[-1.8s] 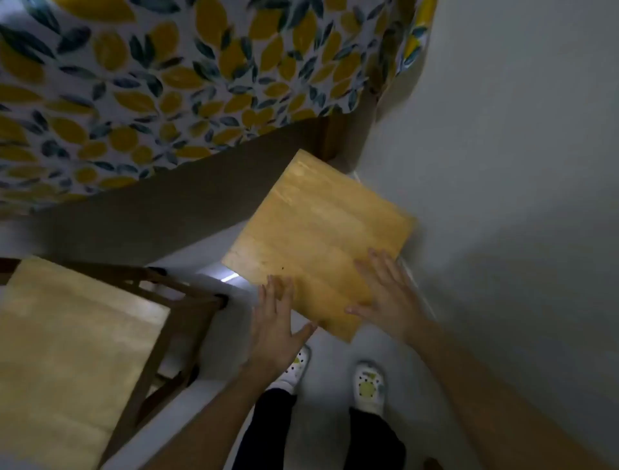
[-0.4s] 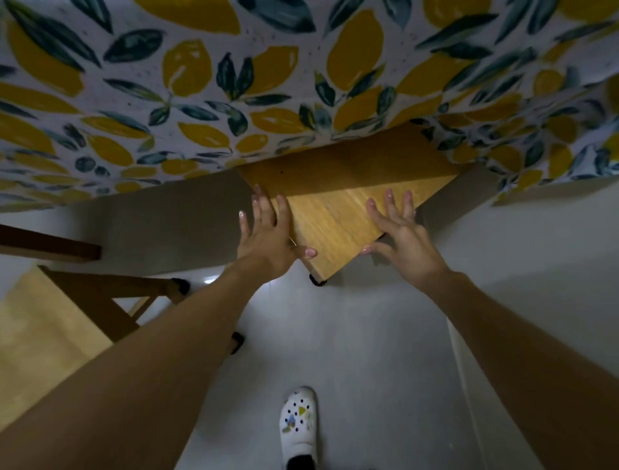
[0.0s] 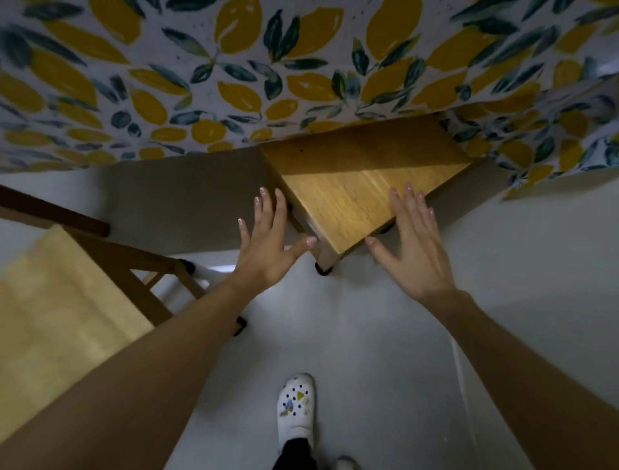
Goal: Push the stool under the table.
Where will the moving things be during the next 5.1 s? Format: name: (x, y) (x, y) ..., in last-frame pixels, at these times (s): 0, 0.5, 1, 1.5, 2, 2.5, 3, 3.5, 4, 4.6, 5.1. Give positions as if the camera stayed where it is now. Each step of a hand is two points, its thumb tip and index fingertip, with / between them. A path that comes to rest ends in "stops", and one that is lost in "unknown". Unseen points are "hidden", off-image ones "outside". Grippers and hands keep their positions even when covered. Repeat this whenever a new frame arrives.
square wooden stool: (63, 320) (63, 320) (106, 319) (93, 290) (80, 204) (34, 222) (34, 222) hidden hidden hidden hidden
left hand: (318, 237)/(278, 188) (88, 432)/(50, 390) outside outside (36, 291)/outside outside unknown
right hand: (369, 237)/(397, 187) (195, 437)/(220, 359) outside/(68, 432) (34, 438)/(88, 364) (75, 286)/(87, 225) outside unknown

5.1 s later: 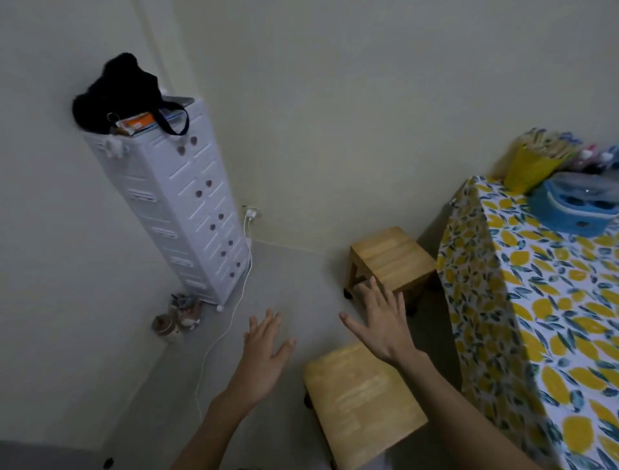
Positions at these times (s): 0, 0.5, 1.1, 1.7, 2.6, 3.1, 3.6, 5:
square wooden stool: (392, 262) (392, 262) (392, 262) (392, 260) (439, 269) stops
square wooden stool: (366, 402) (366, 402) (366, 402) (366, 402) (366, 402) (366, 402) (366, 402) (448, 406)
left hand: (293, 335)/(280, 308) (276, 231)/(284, 217) (337, 216)/(345, 208) (360, 247)/(369, 244) (409, 262)/(415, 255) (407, 261)/(415, 252) (368, 304)/(387, 298) (404, 379)/(435, 363)
right hand: (343, 311)/(360, 281) (324, 249)/(350, 243) (366, 243)/(383, 246) (370, 259)/(387, 266) (425, 268)/(445, 272) (420, 271)/(441, 280) (379, 319)/(397, 339) (401, 392)/(434, 417)

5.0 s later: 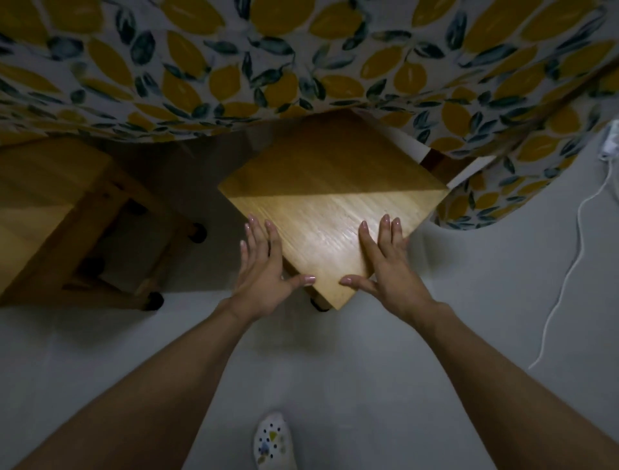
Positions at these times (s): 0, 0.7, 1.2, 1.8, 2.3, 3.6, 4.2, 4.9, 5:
square wooden stool: (58, 213) (58, 213) (58, 213) (68, 206) (79, 211) (100, 206) (71, 220) stops
square wooden stool: (334, 199) (336, 183) (391, 218) (391, 218) (391, 218) (391, 218) (391, 218) (334, 186) (335, 186)
left hand: (319, 275)/(269, 216) (311, 226)/(270, 174) (146, 212)/(126, 175) outside outside outside (4, 237)/(0, 191) (283, 218)/(279, 181) (282, 216)/(279, 179)
right hand: (341, 277)/(364, 220) (335, 226)/(359, 177) (213, 214)/(255, 174) outside outside outside/(12, 211) (41, 233)/(102, 185) (297, 243)/(332, 197) (294, 239)/(329, 198)

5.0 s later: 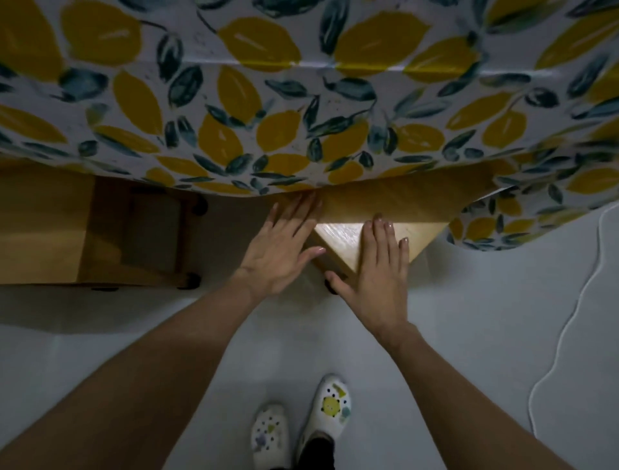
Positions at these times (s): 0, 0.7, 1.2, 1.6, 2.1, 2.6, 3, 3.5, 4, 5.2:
square wooden stool: (382, 213) (386, 220) (421, 260) (429, 253) (442, 215) (446, 208) (441, 209) (510, 208) (510, 208) hidden
left hand: (322, 245)/(317, 201) (332, 252)/(327, 216) (406, 338)/(388, 295) (399, 322)/(377, 273) (417, 260)/(401, 216) (423, 254)/(405, 210) (410, 253)/(400, 209) (551, 192)/(483, 133) unknown
right hand: (332, 268)/(372, 224) (350, 271)/(378, 233) (458, 335)/(456, 282) (451, 322)/(461, 263) (462, 261)/(471, 209) (466, 251)/(471, 202) (459, 251)/(470, 203) outside unknown

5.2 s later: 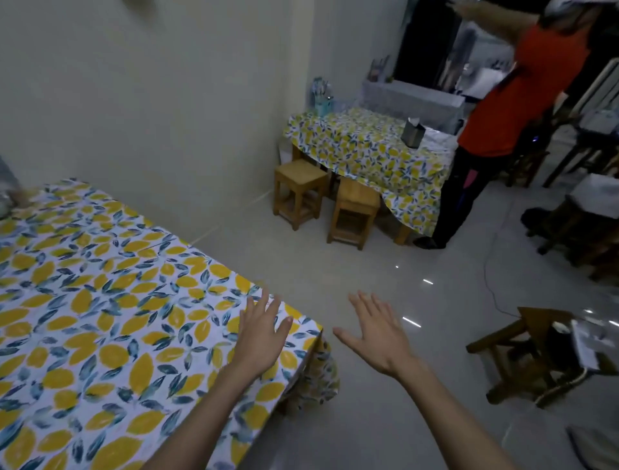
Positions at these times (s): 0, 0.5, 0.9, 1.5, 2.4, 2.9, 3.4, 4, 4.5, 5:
square wooden stool: hidden (162, 257) (162, 257) (162, 257) (162, 257) (154, 257) (167, 256) (180, 254) (164, 255) (147, 254)
left hand: (290, 313)/(279, 291) (326, 225)/(302, 224) (297, 200)/(276, 198) (238, 168)/(219, 176) (186, 233)/(173, 247) (182, 249)/(169, 258) (192, 232)/(185, 244) (207, 236)/(201, 250) (190, 237)/(181, 249) (172, 237)/(163, 250)
right hand: (336, 325)/(351, 290) (351, 221)/(348, 204) (317, 181)/(308, 169) (241, 153)/(227, 145) (183, 227)/(160, 231) (191, 251)/(165, 253) (195, 234)/(174, 241) (199, 229)/(178, 237) (181, 231)/(160, 238) (162, 231)/(140, 238)

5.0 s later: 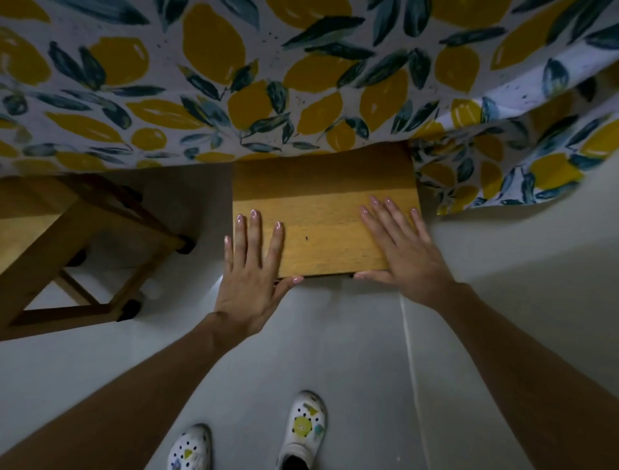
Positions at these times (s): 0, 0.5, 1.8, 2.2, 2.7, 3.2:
square wooden stool: (324, 208) (329, 209) (162, 246) stops
square wooden stool: (48, 237) (48, 237) outside outside outside outside
left hand: (298, 273)/(273, 225) (277, 270)/(270, 224) outside outside outside outside
right hand: (355, 272)/(367, 209) (324, 269)/(366, 204) outside outside outside outside

